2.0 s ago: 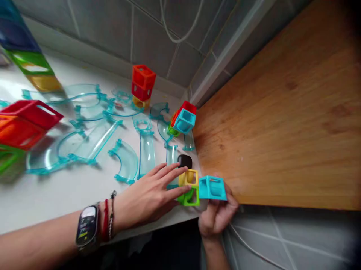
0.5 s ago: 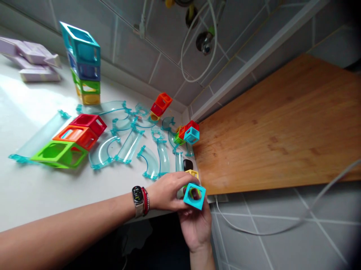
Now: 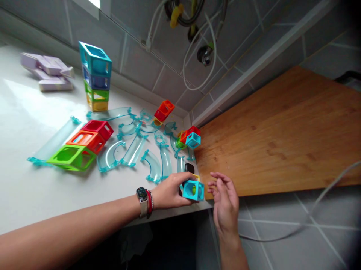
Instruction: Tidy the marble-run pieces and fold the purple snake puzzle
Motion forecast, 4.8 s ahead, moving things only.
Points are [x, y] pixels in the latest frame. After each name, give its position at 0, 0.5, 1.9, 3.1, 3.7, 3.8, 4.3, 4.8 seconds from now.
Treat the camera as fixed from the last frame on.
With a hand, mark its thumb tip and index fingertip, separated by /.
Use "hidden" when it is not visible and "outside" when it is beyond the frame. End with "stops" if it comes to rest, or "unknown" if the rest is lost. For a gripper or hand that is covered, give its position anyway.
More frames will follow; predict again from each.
cyan cube block: [193, 191] [197, 194] [193, 186] [197, 184] [194, 186] [194, 187] [192, 192] [192, 198]
cyan cube block: [193, 140] [193, 142] [218, 190] [213, 185] [209, 190] [210, 191] [208, 196] [209, 203]
left hand: [198, 202]/[197, 185] [196, 207]/[197, 191] [188, 193]/[195, 180] [200, 197]/[198, 179] [195, 196]/[197, 181] [195, 196]/[197, 182] [193, 201]/[197, 188] [193, 211]/[198, 194]
right hand: [220, 180]/[217, 175] [187, 150]/[194, 129] [206, 200]/[218, 183] [206, 195]/[212, 180] [203, 200]/[209, 183] [203, 202]/[208, 184] [201, 206]/[201, 189] [206, 208]/[200, 193]

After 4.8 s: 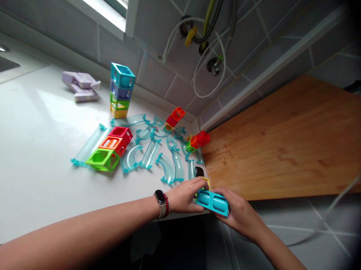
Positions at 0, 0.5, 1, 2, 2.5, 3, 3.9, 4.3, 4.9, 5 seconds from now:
cyan cube block: [205, 199] [204, 200] [201, 185] hidden hidden hidden hidden hidden hidden [202, 185]
cyan cube block: [220, 205] [220, 204] [212, 182] hidden hidden hidden hidden hidden [207, 185] [209, 187]
cyan cube block: [123, 75] [123, 75] [123, 75] [128, 77] [122, 76] [119, 75] [141, 83] [153, 95] [224, 211] [227, 231]
purple cube block: [121, 92] [121, 92] [121, 92] [122, 90] [117, 89] [114, 90] [134, 96] [153, 110] [222, 238] [224, 255]
left hand: [206, 211]/[210, 195] [215, 218]/[212, 195] [212, 201]/[204, 179] [197, 208]/[211, 207] unknown
right hand: [218, 209]/[212, 194] [224, 208]/[212, 196] [225, 185]/[217, 167] [120, 82]/[128, 87] [116, 83]/[124, 87] [113, 83]/[122, 86] [142, 84]/[137, 92] [159, 91]/[151, 103] [237, 233]/[206, 207] [243, 260]/[213, 232]

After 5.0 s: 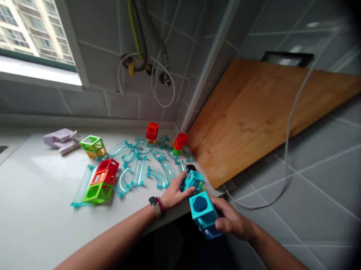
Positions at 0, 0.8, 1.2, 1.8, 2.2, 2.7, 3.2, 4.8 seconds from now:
cyan cube block: [191, 181] [192, 203] [247, 227] [272, 248] [250, 246] [217, 256] outside [41, 170]
cyan cube block: [197, 180] [192, 193] [250, 209] [277, 227] [254, 227] [218, 235] [181, 247] [27, 161]
cyan cube block: [202, 208] [214, 226] [231, 250] outside outside outside outside [55, 179]
purple cube block: [211, 228] [223, 241] outside outside outside outside outside hidden
left hand: [195, 189]/[192, 182] [190, 194]/[190, 192] [246, 217]/[234, 203] [268, 232]/[260, 227] [247, 235]/[243, 232] [214, 243]/[216, 241] outside/[186, 257] [50, 175]/[47, 170]
right hand: [217, 225]/[199, 215] [234, 230]/[215, 233] [247, 245]/[230, 260] [282, 269]/[259, 266] [258, 266]/[233, 263] outside outside unknown

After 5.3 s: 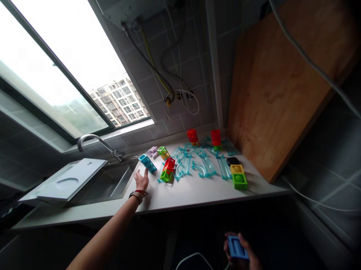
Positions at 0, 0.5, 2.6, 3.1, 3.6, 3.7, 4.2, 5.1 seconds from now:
cyan cube block: [148, 164] [148, 164] [148, 164] [148, 164] [147, 165] [143, 163] [182, 170] [198, 176]
cyan cube block: [144, 159] [144, 159] [144, 159] [144, 159] [142, 160] [137, 158] [183, 163] [199, 168]
cyan cube block: [152, 169] [152, 169] [152, 169] [152, 169] [153, 169] [150, 168] [182, 179] [198, 188]
purple cube block: [237, 248] [244, 263] hidden hidden [186, 179] [185, 176] [203, 156] [201, 155]
left hand: [149, 169]/[145, 166] [159, 184]/[155, 173] unknown
right hand: [238, 234]/[228, 238] [250, 245]/[234, 248] unknown

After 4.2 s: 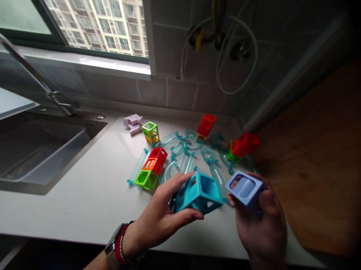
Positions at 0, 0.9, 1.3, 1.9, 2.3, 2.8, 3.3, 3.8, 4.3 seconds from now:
cyan cube block: [189, 197] [210, 207] [212, 223] [212, 229] [211, 228] [208, 222] [205, 220] [205, 221] [205, 229]
cyan cube block: [204, 193] [220, 199] [220, 203] [222, 206] [222, 205] [217, 199] [211, 199] [211, 201] [213, 207]
cyan cube block: [178, 201] [200, 216] [203, 240] [198, 255] [198, 253] [198, 246] [198, 241] [198, 242] [195, 253]
purple cube block: [246, 191] [246, 187] [234, 183] [229, 185] [230, 184] [226, 177] [218, 180] [218, 181] [219, 186]
left hand: [201, 219]/[198, 178] [223, 222]/[217, 183] [225, 217]/[220, 190] [221, 212]/[230, 209] [220, 208]/[229, 209] [210, 189]/[223, 208] [213, 195]/[207, 185] [209, 194]/[205, 185] [211, 195]/[213, 190]
right hand: [263, 191]/[248, 177] [241, 194]/[251, 172] [237, 187]/[239, 170] [245, 188]/[226, 169] [248, 189]/[227, 169] [231, 191]/[229, 167] [223, 189]/[224, 168] [224, 191]/[224, 169] [240, 189]/[221, 173]

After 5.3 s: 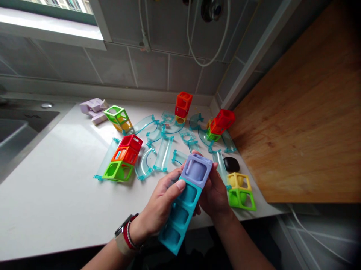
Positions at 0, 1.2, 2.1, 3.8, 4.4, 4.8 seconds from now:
cyan cube block: [180, 215] [180, 207] [65, 248] hidden [134, 94] [134, 94]
cyan cube block: [188, 194] [180, 188] hidden hidden [130, 83] [130, 83]
cyan cube block: [171, 238] [177, 229] [91, 234] hidden [138, 103] [138, 103]
purple cube block: [197, 171] [180, 167] hidden hidden [128, 71] [128, 71]
left hand: [188, 179]/[194, 168] [180, 173]/[185, 168] [139, 268]/[109, 181] [132, 184]/[140, 186] [140, 209]/[141, 214] [142, 205]/[144, 209]
right hand: [213, 161]/[191, 153] [190, 172]/[183, 159] [160, 216]/[166, 200] unknown

